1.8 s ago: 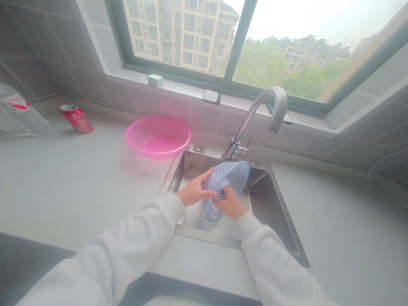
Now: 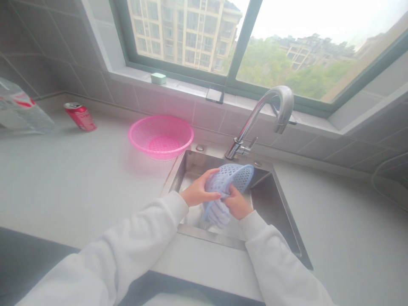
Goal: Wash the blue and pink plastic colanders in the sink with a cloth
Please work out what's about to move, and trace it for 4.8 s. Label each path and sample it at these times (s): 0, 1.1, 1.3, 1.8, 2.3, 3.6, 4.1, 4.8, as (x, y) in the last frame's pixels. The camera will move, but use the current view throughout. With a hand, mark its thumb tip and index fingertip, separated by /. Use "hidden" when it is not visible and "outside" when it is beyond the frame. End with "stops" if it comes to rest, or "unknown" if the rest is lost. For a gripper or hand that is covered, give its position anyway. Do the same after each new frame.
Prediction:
purple and white striped cloth: (218, 212) (228, 196) (218, 201) (231, 184) (216, 199) hidden (245, 179) (218, 190)
left hand: (222, 197)/(220, 170) (223, 199)/(221, 170) (222, 192)/(218, 167) (227, 197)/(212, 163) (218, 187)/(215, 166) (226, 208)/(221, 166) (224, 197)/(218, 164) (219, 182)/(218, 163)
right hand: (219, 197)/(217, 182) (225, 185)/(224, 173) (217, 194)/(216, 177) (221, 184)/(226, 170) (212, 200)/(209, 188) unknown

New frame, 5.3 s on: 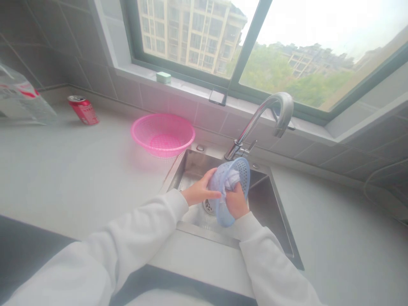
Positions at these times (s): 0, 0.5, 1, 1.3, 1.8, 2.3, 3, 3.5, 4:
blue plastic colander: (229, 189) (228, 189) (228, 185) (228, 187) (227, 187) (230, 185) (229, 193) (230, 198) (225, 195)
purple and white striped cloth: (231, 181) (237, 180) (243, 178) (217, 194) (215, 198) (222, 200) (218, 194) (237, 184) (217, 198)
left hand: (223, 196)/(218, 168) (222, 199)/(219, 169) (223, 202)/(217, 169) (219, 186)/(213, 167) (220, 196)/(217, 170) (218, 207)/(217, 171) (221, 187)/(209, 167) (225, 203)/(226, 175) (223, 195)/(219, 170)

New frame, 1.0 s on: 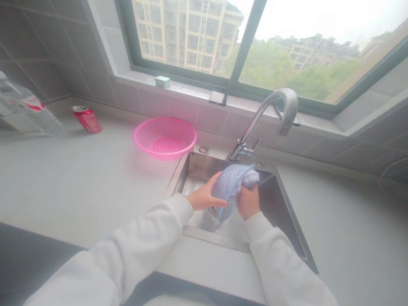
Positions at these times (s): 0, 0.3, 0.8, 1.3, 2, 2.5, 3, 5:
blue plastic colander: (233, 187) (233, 189) (232, 189) (235, 187) (235, 195) (236, 201) (231, 198) (233, 198)
purple and white striped cloth: (249, 179) (222, 196) (220, 201) (228, 203) (223, 197) (243, 186) (222, 201) (247, 184)
left hand: (228, 205)/(221, 171) (224, 189)/(217, 169) (225, 199)/(221, 172) (224, 210)/(221, 172) (226, 189)/(213, 168) (231, 205)/(231, 176) (228, 197)/(223, 172) (231, 216)/(225, 171)
right hand: (233, 182)/(239, 173) (220, 194)/(220, 179) (219, 197)/(218, 183) (226, 192)/(227, 179) (218, 202)/(215, 186) (235, 184)/(240, 176) (219, 202)/(216, 188) (233, 187)/(240, 175)

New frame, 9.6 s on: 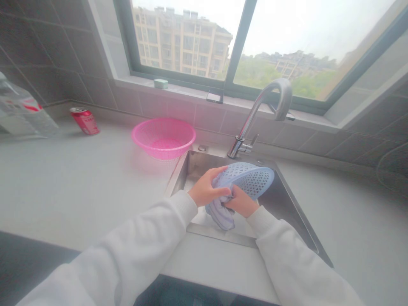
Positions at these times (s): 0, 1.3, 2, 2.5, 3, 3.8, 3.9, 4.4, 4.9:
blue plastic colander: (242, 184) (238, 179) (233, 176) (243, 193) (245, 192) (249, 190) (249, 189) (243, 189) (248, 183)
purple and white striped cloth: (221, 212) (240, 199) (243, 187) (245, 179) (248, 179) (257, 177) (246, 181) (228, 208) (246, 181)
left hand: (234, 193)/(228, 167) (236, 201)/(232, 169) (229, 178)/(220, 160) (232, 184)/(228, 167) (235, 191)/(232, 168) (237, 200)/(235, 169) (235, 198)/(233, 168) (230, 193)/(231, 169) (237, 202)/(233, 168)
right hand: (217, 201)/(218, 191) (235, 180)/(230, 174) unknown

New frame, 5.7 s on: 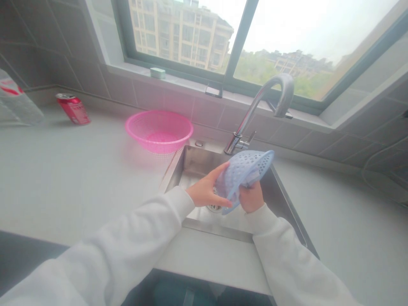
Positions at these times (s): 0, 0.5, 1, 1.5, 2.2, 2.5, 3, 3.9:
blue plastic colander: (243, 177) (241, 181) (235, 180) (234, 182) (242, 188) (244, 182) (233, 185) (241, 190)
purple and white striped cloth: (244, 180) (245, 180) (227, 210) (229, 207) (250, 171) (234, 178) (230, 206) (245, 175)
left hand: (232, 207)/(229, 162) (230, 201)/(227, 163) (228, 190)/(222, 160) (229, 189)/(224, 162) (233, 197)/(231, 164) (232, 189)/(225, 160) (225, 182)/(217, 163) (229, 198)/(229, 165)
right hand: (230, 181)/(232, 168) (231, 179)/(231, 167) (223, 204)/(209, 188) (233, 198)/(226, 190) (248, 171)/(255, 167) (224, 187)/(223, 171) (234, 203)/(224, 200) (242, 174)/(246, 167)

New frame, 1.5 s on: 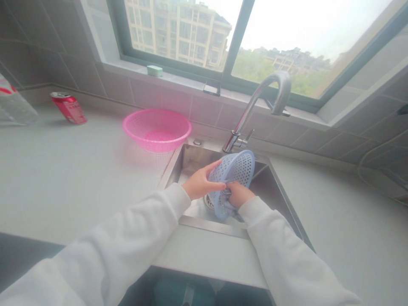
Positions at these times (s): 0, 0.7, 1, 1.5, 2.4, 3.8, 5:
blue plastic colander: (232, 180) (241, 186) (242, 180) (231, 183) (239, 187) (237, 186) (235, 184)
purple and white striped cloth: (228, 205) (248, 169) (233, 176) (229, 204) (243, 173) (237, 178) hidden
left hand: (228, 187)/(223, 161) (231, 195)/(229, 162) (230, 187)/(224, 159) (224, 180)/(215, 161) (227, 196)/(228, 163) (228, 186)/(224, 162) (224, 181)/(219, 163)
right hand: (232, 196)/(225, 188) (246, 169)/(253, 165) (223, 185)/(221, 169) (233, 201)/(223, 198) (240, 172)/(244, 165) (244, 176)/(243, 171) unknown

